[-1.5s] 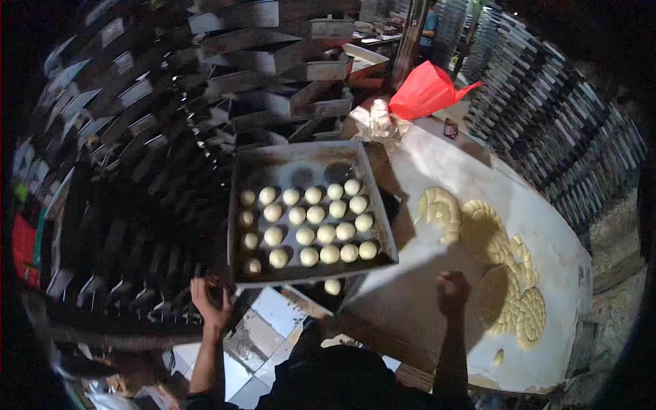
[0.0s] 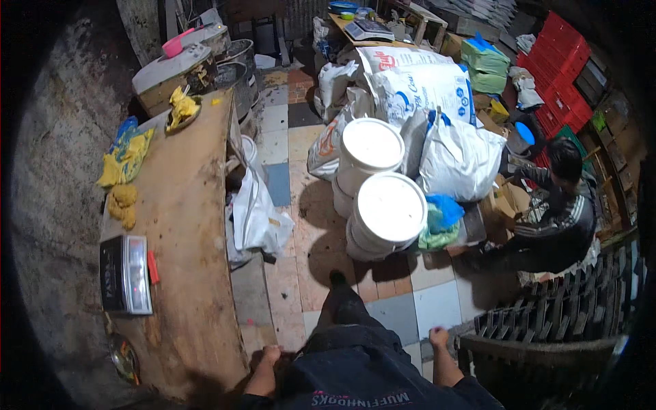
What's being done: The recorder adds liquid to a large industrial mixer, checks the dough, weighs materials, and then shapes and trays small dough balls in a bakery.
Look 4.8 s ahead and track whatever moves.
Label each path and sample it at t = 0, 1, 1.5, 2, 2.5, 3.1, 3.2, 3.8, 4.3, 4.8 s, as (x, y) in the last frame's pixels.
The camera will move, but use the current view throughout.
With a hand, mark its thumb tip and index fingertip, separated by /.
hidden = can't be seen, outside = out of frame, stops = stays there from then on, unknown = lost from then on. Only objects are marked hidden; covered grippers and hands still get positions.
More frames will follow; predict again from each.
pink plastic water dipper: (173, 46) (173, 46) (173, 46) (173, 46) (174, 45) (221, 23) (226, 24) (238, 34) (239, 40) (238, 41)
left hand: (282, 342)/(282, 346) (266, 186)/(265, 190) (246, 125)/(247, 122) (264, 113)/(263, 115) (281, 104)/(281, 106) (290, 77)/(290, 82) (285, 78)/(287, 84) (280, 82)/(280, 88) (283, 79)/(284, 85) (283, 77)/(284, 83)
right hand: (433, 329)/(433, 331) (368, 113)/(370, 115) (330, 40)/(330, 44) (197, 27)/(196, 27) (175, 42)/(180, 46) (224, 21)/(227, 24) (231, 22)/(233, 25) (244, 31)/(244, 34) (247, 36)/(245, 38) (245, 37)/(244, 40)

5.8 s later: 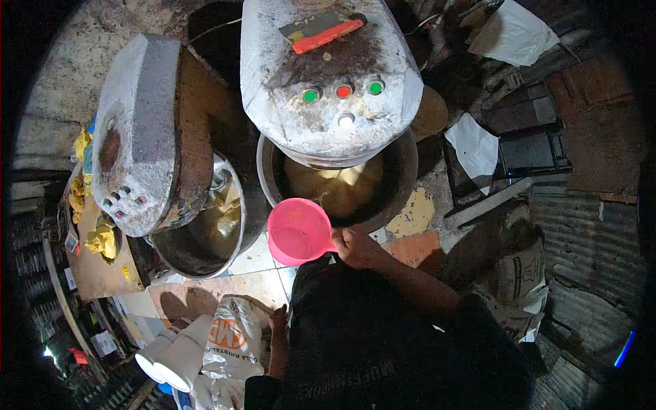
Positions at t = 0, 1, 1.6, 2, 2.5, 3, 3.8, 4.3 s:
pink plastic water dipper: (299, 232) (295, 236) (295, 237) (295, 239) (288, 244) (284, 238) (83, 177) (76, 171)
left hand: (286, 306)/(287, 307) (287, 307)/(288, 306) (286, 306)/(288, 305) (287, 306)/(290, 303) (285, 326)/(288, 323) (284, 314)/(288, 312) (245, 320)/(249, 316) (234, 315)/(239, 313)
right hand: (334, 237)/(333, 235) (331, 241)/(331, 238) (334, 247)/(330, 236) (335, 247)/(331, 237) (331, 248)/(326, 237) (320, 247)/(319, 242) (91, 151)/(112, 154) (77, 156)/(91, 139)

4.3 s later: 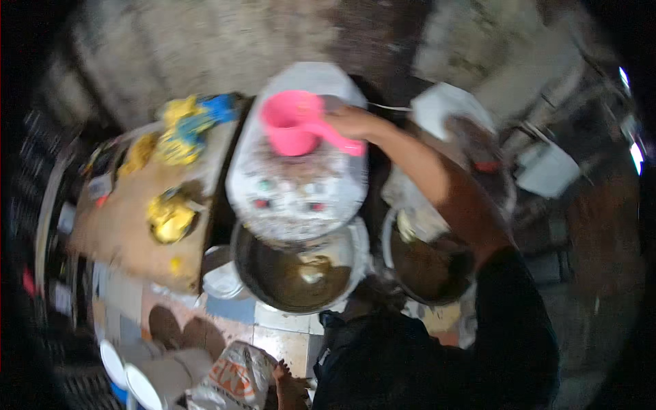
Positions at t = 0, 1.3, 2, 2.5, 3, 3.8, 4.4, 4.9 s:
pink plastic water dipper: (293, 123) (342, 134) stops
orange-handled dough scraper: (485, 161) hidden (444, 299) hidden hidden (452, 292) stops
left hand: (272, 358)/(280, 358) (333, 406)/(332, 408) outside outside outside stops
right hand: (323, 114)/(329, 116) (417, 296)/(412, 292) (425, 298)/(427, 295) (429, 296)/(432, 292) (432, 298)/(435, 293) (440, 294)/(443, 293) (445, 300)/(448, 297) (449, 297)/(453, 294)

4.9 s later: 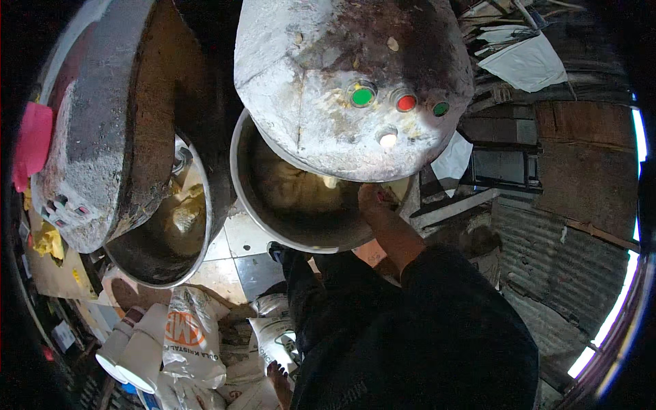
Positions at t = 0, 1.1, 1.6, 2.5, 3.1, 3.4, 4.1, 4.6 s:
orange-handled dough scraper: (384, 195) hidden hidden (331, 184) (298, 223) (301, 217) (307, 204) (312, 195)
left hand: (273, 362)/(274, 361) (280, 356)/(283, 356) (279, 359)/(280, 358) (256, 356)/(256, 355) (260, 355)/(263, 356) (258, 353)/(258, 352) (279, 359)/(279, 359) (261, 266)/(260, 266)
right hand: (376, 201)/(380, 197) (357, 181)/(360, 174) (360, 174)/(360, 165) (331, 198)/(327, 181) (302, 229)/(302, 225) (344, 208)/(348, 205) (382, 153)/(381, 146) (320, 209)/(318, 194)

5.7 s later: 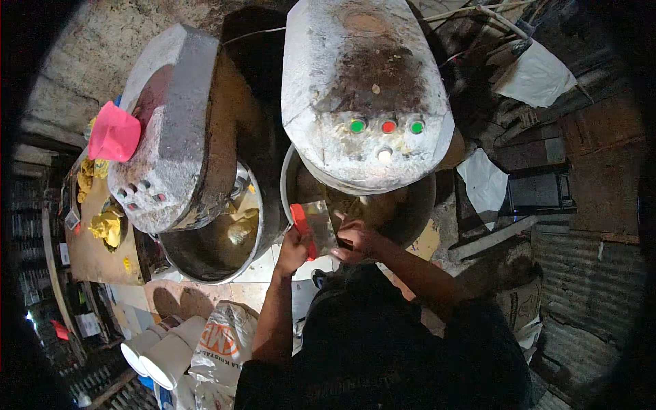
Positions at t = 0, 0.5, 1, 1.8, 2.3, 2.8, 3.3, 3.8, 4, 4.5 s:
orange-handled dough scraper: (313, 229) (282, 260) (257, 249) (329, 96) hidden hidden hidden hidden hidden hidden
left hand: (308, 232)/(311, 234) (281, 265)/(282, 267) (251, 252)/(253, 248) (292, 167)/(282, 147) outside outside outside outside outside outside
right hand: (333, 253)/(349, 249) (334, 218)/(332, 225) (364, 211)/(357, 218) (358, 234)/(361, 232) (207, 333)/(209, 332) outside outside outside outside outside

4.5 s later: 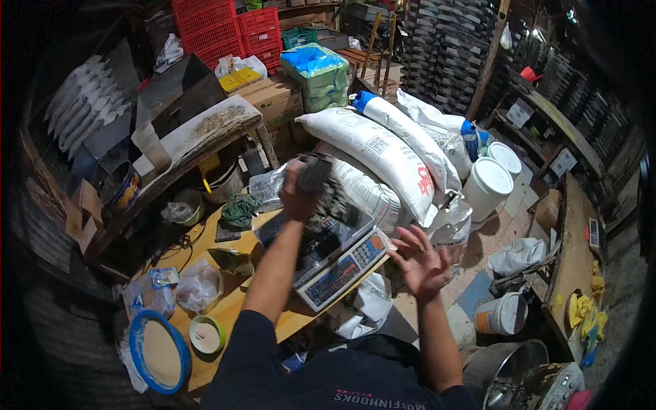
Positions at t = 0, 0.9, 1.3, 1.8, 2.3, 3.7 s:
black and white striped cloth: (324, 193) (293, 178) (293, 178) hidden hidden hidden
left hand: (316, 180)/(303, 165) (409, 291)/(407, 284) (413, 305)/(410, 308) (488, 211)/(484, 215) (534, 174)/(531, 175) (535, 117)/(531, 119)
right hand: (448, 246)/(415, 227) (476, 354)/(475, 358) (529, 257)/(529, 256) (570, 227)/(570, 226) (564, 212)/(564, 211) (551, 153)/(551, 155)

